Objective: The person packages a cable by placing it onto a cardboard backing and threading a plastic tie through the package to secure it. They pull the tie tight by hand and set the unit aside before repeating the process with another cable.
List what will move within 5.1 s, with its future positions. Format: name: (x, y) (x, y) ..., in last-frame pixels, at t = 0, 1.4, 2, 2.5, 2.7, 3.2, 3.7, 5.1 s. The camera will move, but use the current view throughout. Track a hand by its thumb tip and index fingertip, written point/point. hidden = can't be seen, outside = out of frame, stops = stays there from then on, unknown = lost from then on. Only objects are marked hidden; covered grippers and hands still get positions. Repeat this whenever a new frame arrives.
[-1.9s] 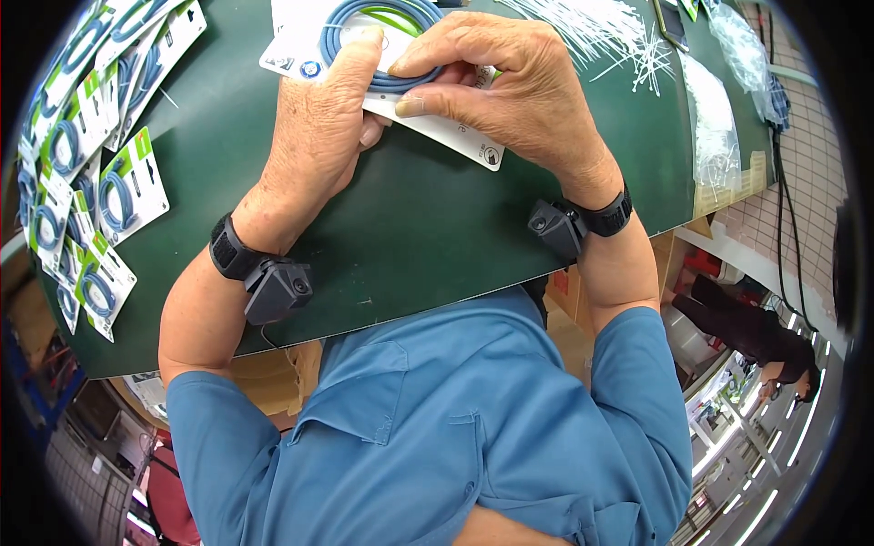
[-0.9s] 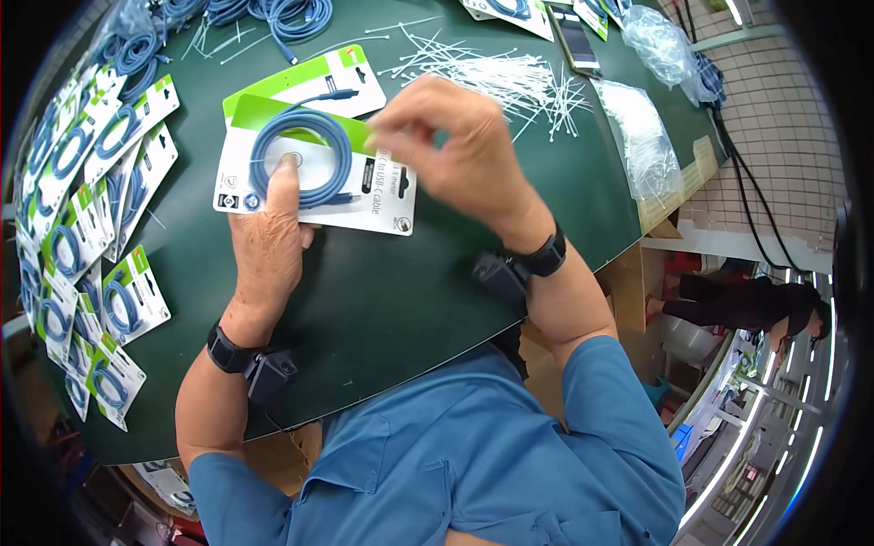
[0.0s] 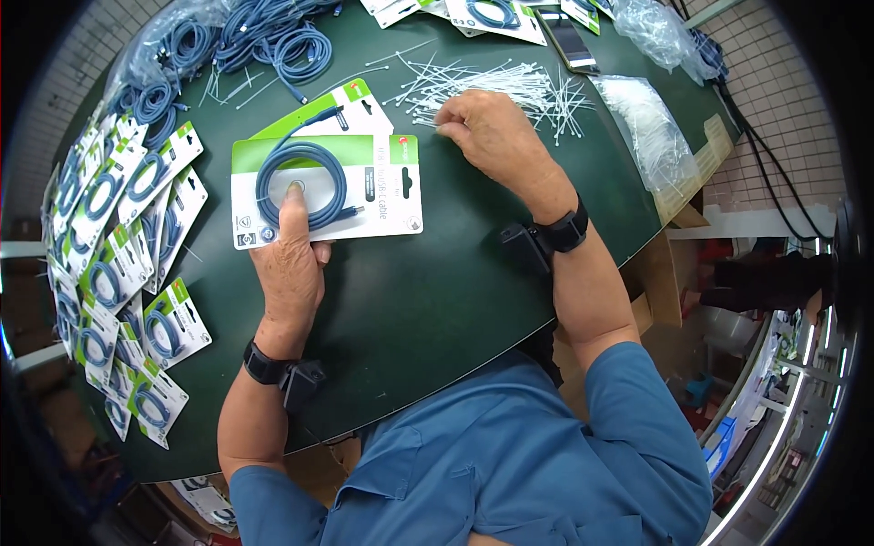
green and white cardboard backing card: (328, 188) (446, 328) (448, 343) (445, 344) (448, 344) hidden hidden (686, 144)
coiled blue cable: (300, 186) (528, 314) (533, 319) (532, 317) (537, 315) hidden hidden (679, 127)
white plastic zip tie: hidden (442, 196) (425, 234) (418, 287) (422, 282) hidden hidden hidden
left hand: (295, 186)/(290, 168) (404, 323)/(431, 296) (409, 331)/(440, 307) (410, 332)/(434, 306) (407, 329)/(433, 305) (313, 197)/(301, 163) (615, 136)/(620, 89) (670, 168)/(656, 143)
right hand: (446, 125)/(449, 119) (445, 193)/(446, 170) (443, 260)/(441, 250) (418, 288)/(417, 283) (420, 300)/(415, 292) (490, 50)/(492, 46) (674, 239)/(662, 210) (671, 183)/(667, 184)

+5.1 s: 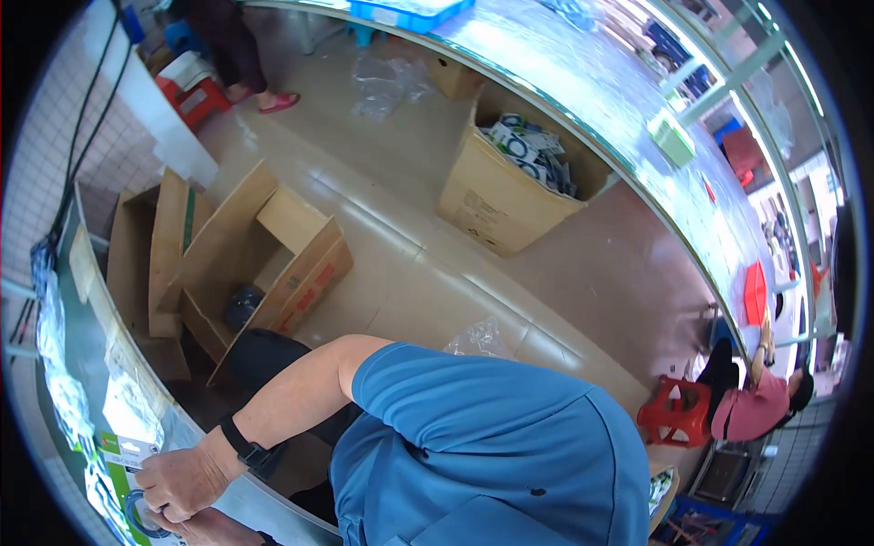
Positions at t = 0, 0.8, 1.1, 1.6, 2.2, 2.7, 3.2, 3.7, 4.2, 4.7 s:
green and white cardboard backing card: (134, 485) outside outside outside outside outside outside outside outside outside
coiled blue cable: (143, 515) outside outside outside outside outside outside outside outside outside
left hand: (158, 500)/(153, 494) outside outside outside outside outside outside outside outside outside
right hand: (169, 517)/(169, 508) outside outside outside outside outside outside outside outside outside

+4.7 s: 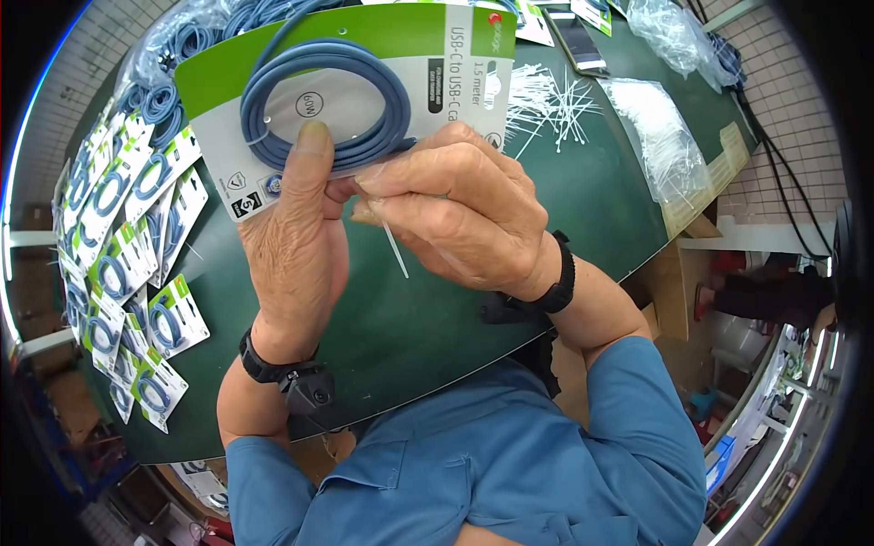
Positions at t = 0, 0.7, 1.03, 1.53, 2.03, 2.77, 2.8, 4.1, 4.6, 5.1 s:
green and white cardboard backing card: (352, 98) (331, 99) (334, 100) (335, 95) (334, 96) (375, 105) (377, 105) (363, 97) (371, 98) (382, 98)
coiled blue cable: (326, 106) (328, 92) (326, 89) (324, 89) (324, 90) (369, 108) (370, 108) (363, 101) (370, 104) (379, 109)
white plastic zip tie: (389, 239) (380, 227) (370, 225) (359, 223) (362, 230) (399, 100) (400, 99) (390, 161) (393, 172) (389, 172)
left hand: (305, 128)/(295, 94) (309, 122)/(292, 80) (307, 119)/(300, 84) (306, 112)/(300, 84) (310, 113)/(310, 85) (354, 123)/(357, 96) (354, 123)/(356, 96) (347, 121)/(349, 100) (355, 124)/(359, 104) (368, 130)/(370, 111)
right hand: (369, 204)/(378, 199) (374, 181)/(365, 178) (369, 188)/(364, 189) (357, 207)/(359, 204) (351, 212)/(356, 208) (385, 122)/(393, 106) (388, 119)/(392, 105) (406, 161)/(403, 162) (405, 153)/(401, 155) (404, 148)/(396, 145)

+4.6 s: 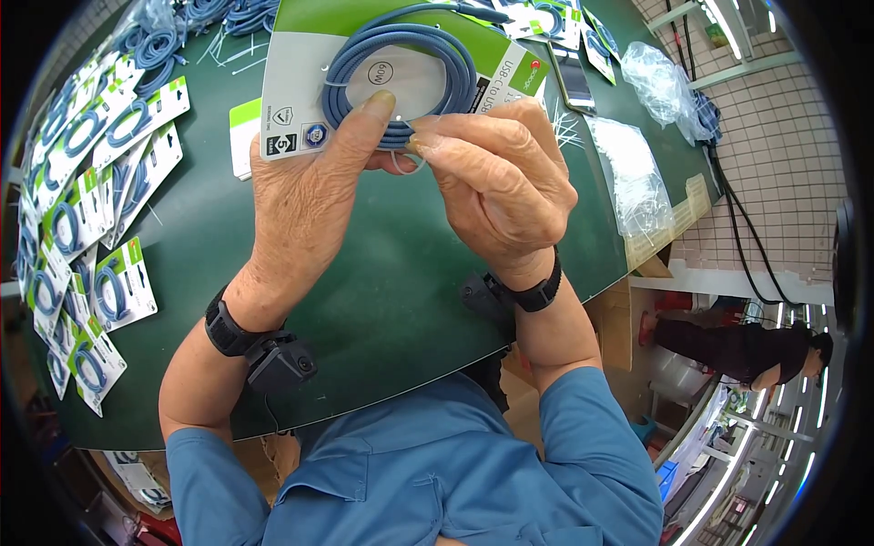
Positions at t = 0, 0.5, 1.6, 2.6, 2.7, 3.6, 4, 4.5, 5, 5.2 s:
green and white cardboard backing card: (403, 79) (406, 84) (442, 136) (415, 219) (412, 228) (407, 88) (407, 86) (411, 93) (359, 171) (357, 192)
coiled blue cable: (400, 85) (400, 94) (417, 145) (477, 277) (486, 276) (377, 87) (388, 71) (388, 80) (336, 194) (332, 204)
white plastic zip tie: (410, 157) (396, 159) (411, 183) (431, 158) (433, 149) (399, 127) (385, 118) (387, 126) (362, 212) (348, 219)
left hand: (383, 100)/(385, 83) (386, 111)/(388, 95) (399, 137)/(398, 105) (418, 215)/(410, 195) (420, 218)/(408, 195) (373, 116)/(369, 102) (354, 92)/(376, 92) (338, 78)/(353, 70) (318, 185)/(329, 124) (315, 196)/(330, 146)
right hand: (422, 141)/(427, 139) (414, 139)/(413, 133) (482, 108)/(468, 94) (449, 124)/(450, 135) (451, 115)/(450, 124) (517, 67)/(499, 47) (476, 79)/(475, 55) (478, 84)/(476, 59) (401, 149)/(397, 110) (376, 168)/(374, 133)

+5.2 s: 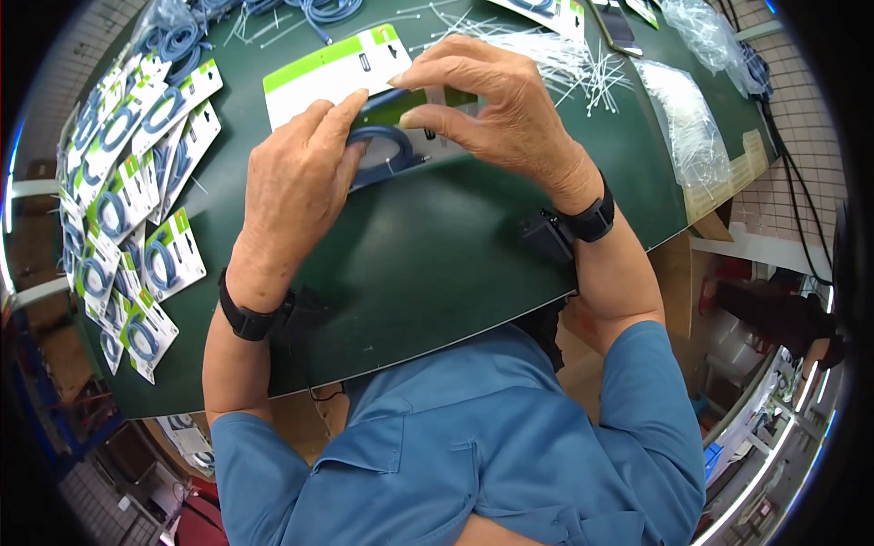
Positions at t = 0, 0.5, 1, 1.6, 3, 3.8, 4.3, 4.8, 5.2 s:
green and white cardboard backing card: (396, 139) (390, 146) (393, 142) (392, 135) (443, 166) (435, 154) (442, 157) (449, 168) (453, 174)
coiled blue cable: (371, 153) (373, 159) (374, 156) (374, 153) (426, 181) (413, 170) (419, 173) (427, 178) (430, 182)
white plastic zip tie: (389, 167) (389, 171) (392, 168) (392, 162) (419, 137) (414, 126) (414, 127) (418, 136) (419, 140)
white plastic zip tie: hidden hidden hidden hidden hidden hidden hidden (468, 97) (440, 109)
left hand: (355, 148)/(364, 98) (350, 150)/(356, 131) (351, 146)/(348, 138) (354, 145)/(351, 136) (397, 176)/(392, 181) (380, 167)/(378, 166) (388, 167)/(383, 166) (395, 181)/(393, 174) (399, 188)/(396, 182)
right hand: (412, 114)/(405, 79) (404, 128)/(409, 105) (410, 129)/(420, 108) (406, 121)/(411, 103) (479, 71)/(478, 63) (483, 66)/(482, 66) (490, 58)/(488, 56) (466, 52)/(465, 62) (432, 81)/(439, 95)

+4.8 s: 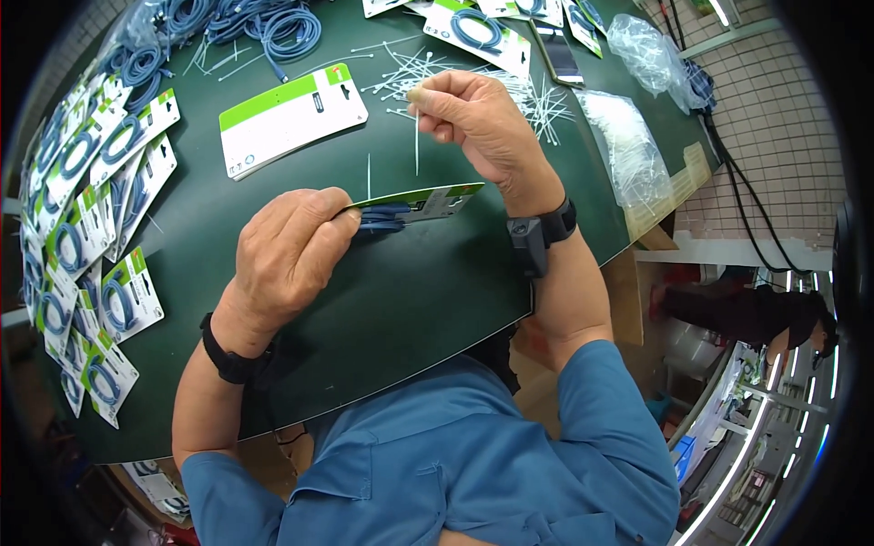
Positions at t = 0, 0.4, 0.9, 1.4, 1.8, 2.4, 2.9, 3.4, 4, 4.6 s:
green and white cardboard backing card: (399, 209) (403, 214) (404, 216) (408, 212) (407, 210) (406, 211) (388, 211) (350, 213) (357, 227) (353, 226)
coiled blue cable: (378, 218) (381, 223) (383, 227) (383, 222) (382, 223) (381, 226) (369, 230) (344, 220) (353, 226) (349, 226)
white plastic zip tie: (369, 177) (370, 181) (373, 186) (373, 189) (373, 191) hidden hidden (367, 240) (379, 250) (376, 246)
white plastic zip tie: (417, 136) (389, 148) (380, 149) (371, 152) (365, 169) (389, 226) (376, 237) (338, 160) (329, 164) (319, 167)
left hand: (347, 222)/(346, 216) (350, 229)/(349, 224) (352, 230)/(350, 222) (350, 224)/(349, 221) (350, 222)/(349, 218) (352, 221)/(349, 223) (346, 218)/(344, 213) (326, 199)/(322, 185) (335, 205)/(333, 192) (331, 198)/(331, 188)
right hand: (416, 93)/(414, 101) (383, 121)/(388, 134) (369, 132)/(380, 149) (362, 140)/(372, 156) (358, 149)/(367, 164) (362, 174)/(353, 182) (368, 157)/(354, 149) (344, 169)/(342, 152) (337, 154)/(349, 154) (339, 181)/(345, 162)

